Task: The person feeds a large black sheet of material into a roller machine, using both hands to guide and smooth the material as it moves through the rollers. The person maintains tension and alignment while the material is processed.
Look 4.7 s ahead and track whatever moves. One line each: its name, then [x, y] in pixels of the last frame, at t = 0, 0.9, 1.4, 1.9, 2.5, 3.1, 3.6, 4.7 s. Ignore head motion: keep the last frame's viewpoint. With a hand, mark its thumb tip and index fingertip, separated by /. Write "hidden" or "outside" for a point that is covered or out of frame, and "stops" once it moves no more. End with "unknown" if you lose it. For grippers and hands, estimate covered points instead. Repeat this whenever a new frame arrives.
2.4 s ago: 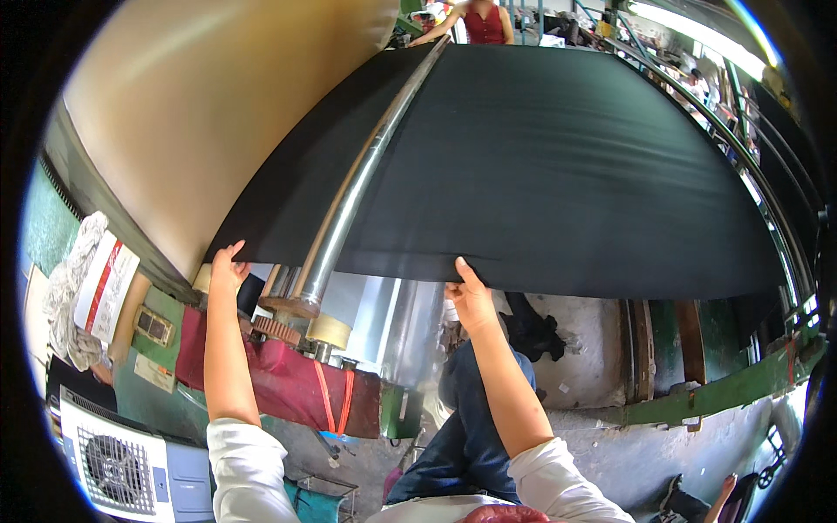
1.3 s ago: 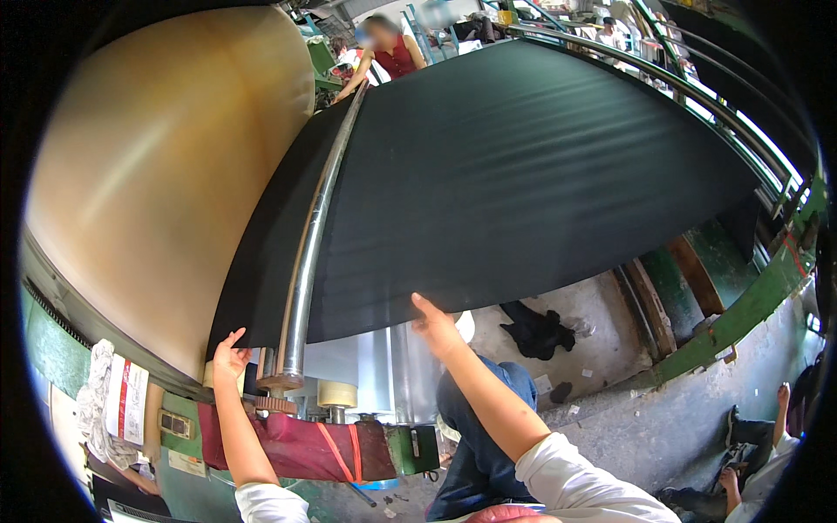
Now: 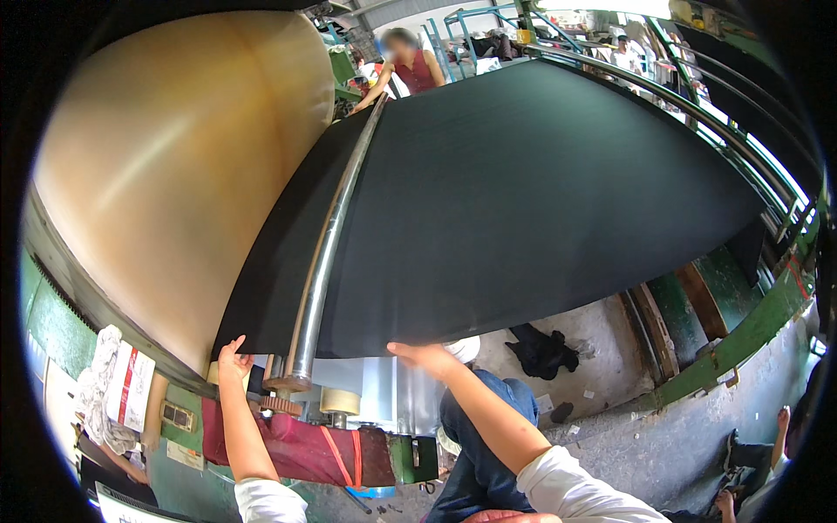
large black fabric sheet: [458, 209] [457, 207] [454, 208] [418, 225] [408, 230] [400, 233] [440, 255] [472, 233]
left hand: [234, 338]/[243, 334] [239, 333]/[250, 330] [229, 341]/[237, 338] [232, 342]/[235, 339] [230, 345]/[234, 341] [236, 334]/[237, 331] [231, 337]/[232, 331] [215, 335]/[221, 328]
right hand: [391, 343]/[396, 342] [392, 346]/[402, 352] [388, 344]/[400, 354] [396, 339]/[403, 348] [414, 317]/[420, 323] [427, 309]/[424, 312] [418, 312]/[420, 318] [398, 336]/[400, 337]

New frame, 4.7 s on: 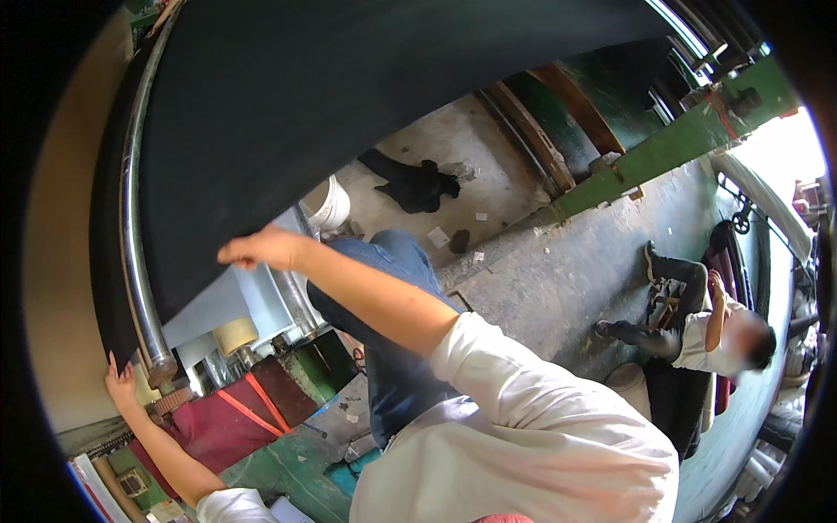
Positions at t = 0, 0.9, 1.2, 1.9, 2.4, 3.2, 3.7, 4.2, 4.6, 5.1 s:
large black fabric sheet: [288, 85] [293, 76] [290, 83] [282, 90] [281, 93] [279, 92] [282, 88] [276, 102] [284, 109] [262, 102]
right hand: [224, 250]/[228, 248] [230, 219]/[232, 218] [221, 274]/[232, 272] [216, 241]/[217, 236] [222, 280]/[226, 274] [225, 224]/[226, 225] [227, 223]/[233, 228] [228, 220]/[234, 226] [222, 257]/[234, 259] [230, 242]/[246, 251]

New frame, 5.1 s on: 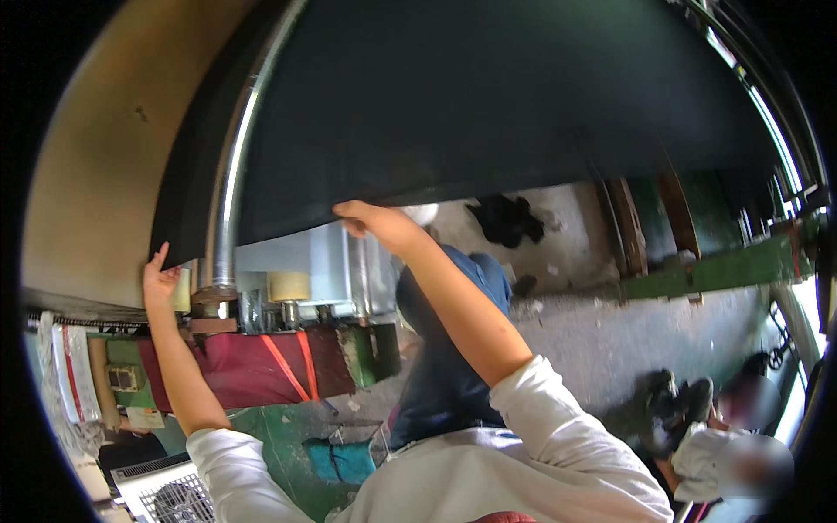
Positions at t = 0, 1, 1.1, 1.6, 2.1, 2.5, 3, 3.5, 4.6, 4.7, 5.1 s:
large black fabric sheet: [418, 85] [410, 56] [442, 57] [477, 56] [439, 52] [428, 48] [429, 48] [425, 49] [429, 57] stops
left hand: [165, 242]/[174, 234] [190, 259]/[179, 237] [182, 252]/[181, 237] [166, 238]/[172, 230] [177, 235]/[182, 224] stops
right hand: [352, 201]/[364, 216] [371, 189]/[368, 186] [375, 193]/[373, 176] [370, 177]/[370, 184] [377, 175]/[377, 183] [374, 180]/[378, 185] [367, 184]/[371, 190] [358, 197]/[366, 204] [349, 218]/[361, 226] [365, 189]/[370, 198] [347, 221]/[358, 230]

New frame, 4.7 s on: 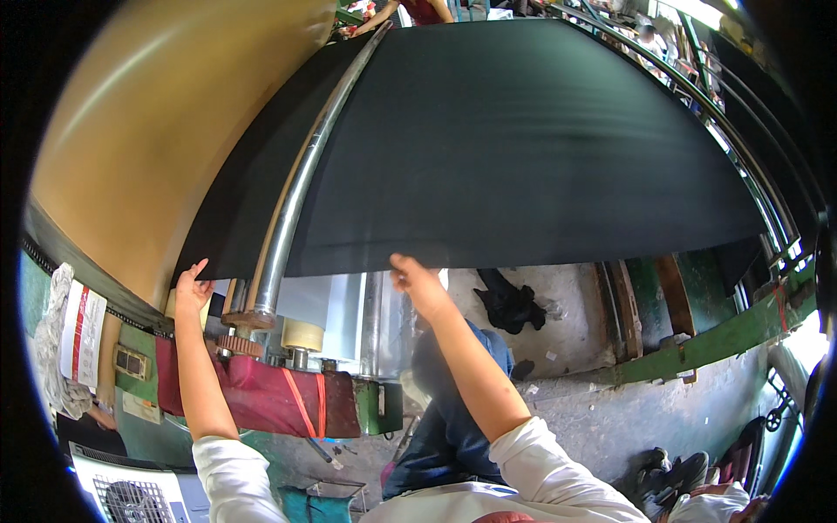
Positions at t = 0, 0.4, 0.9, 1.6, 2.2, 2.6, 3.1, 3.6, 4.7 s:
right hand: [395, 260]/[398, 269] [376, 286]/[384, 295] [379, 278]/[387, 288] [406, 253]/[406, 254] [406, 256]/[408, 267] [406, 251]/[407, 259] [411, 249]/[411, 252] stops

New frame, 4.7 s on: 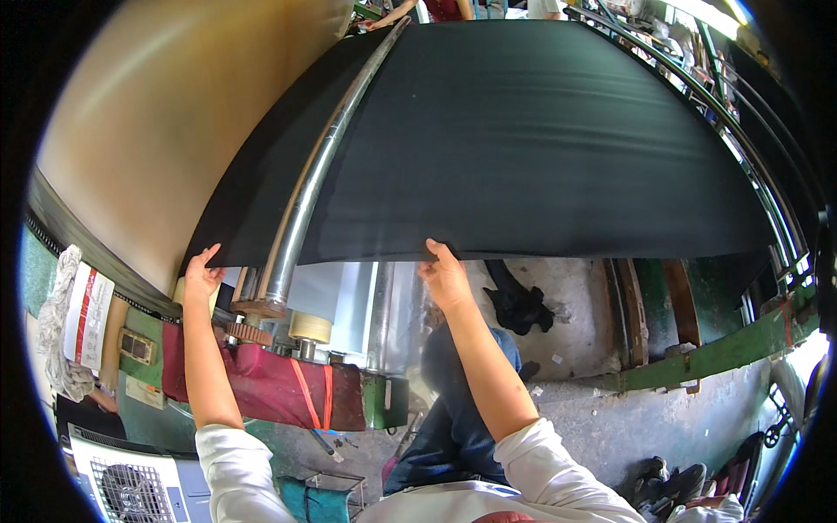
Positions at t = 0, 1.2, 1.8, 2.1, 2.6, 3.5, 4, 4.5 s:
right hand: [430, 241]/[428, 246] [407, 259]/[409, 272] [397, 268]/[404, 280] [425, 243]/[425, 246] [414, 249]/[417, 255] [395, 273]/[403, 288] [409, 259]/[413, 271] [415, 249]/[416, 263]

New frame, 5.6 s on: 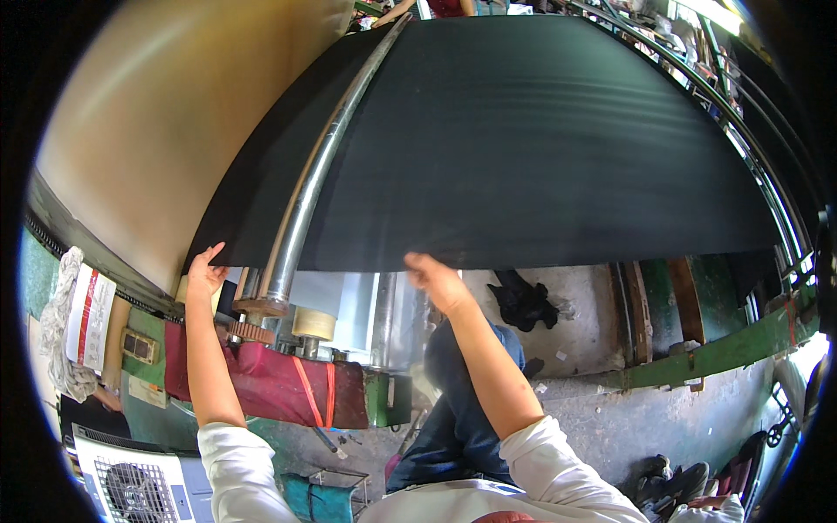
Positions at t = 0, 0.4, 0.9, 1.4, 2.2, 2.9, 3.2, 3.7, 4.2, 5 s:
large black fabric sheet: [477, 140] [475, 137] [473, 137] [475, 138] [475, 140] [473, 148] [477, 137] [468, 141] [409, 139] [412, 182]
left hand: [209, 247]/[220, 243] [211, 246]/[222, 241] [205, 248]/[216, 244] [210, 247]/[221, 243] [211, 245]/[222, 240] [204, 252]/[215, 246] [202, 254]/[212, 249] [189, 267]/[188, 268] [227, 263]/[229, 243] [211, 266]/[212, 265]
right hand: [408, 257]/[413, 270] [423, 242]/[424, 253] [414, 247]/[418, 254] [414, 246]/[417, 258] [393, 270]/[395, 286] [383, 286]/[397, 300] [422, 243]/[421, 255] [398, 254]/[405, 273] [436, 236]/[439, 235] [432, 238]/[438, 240]

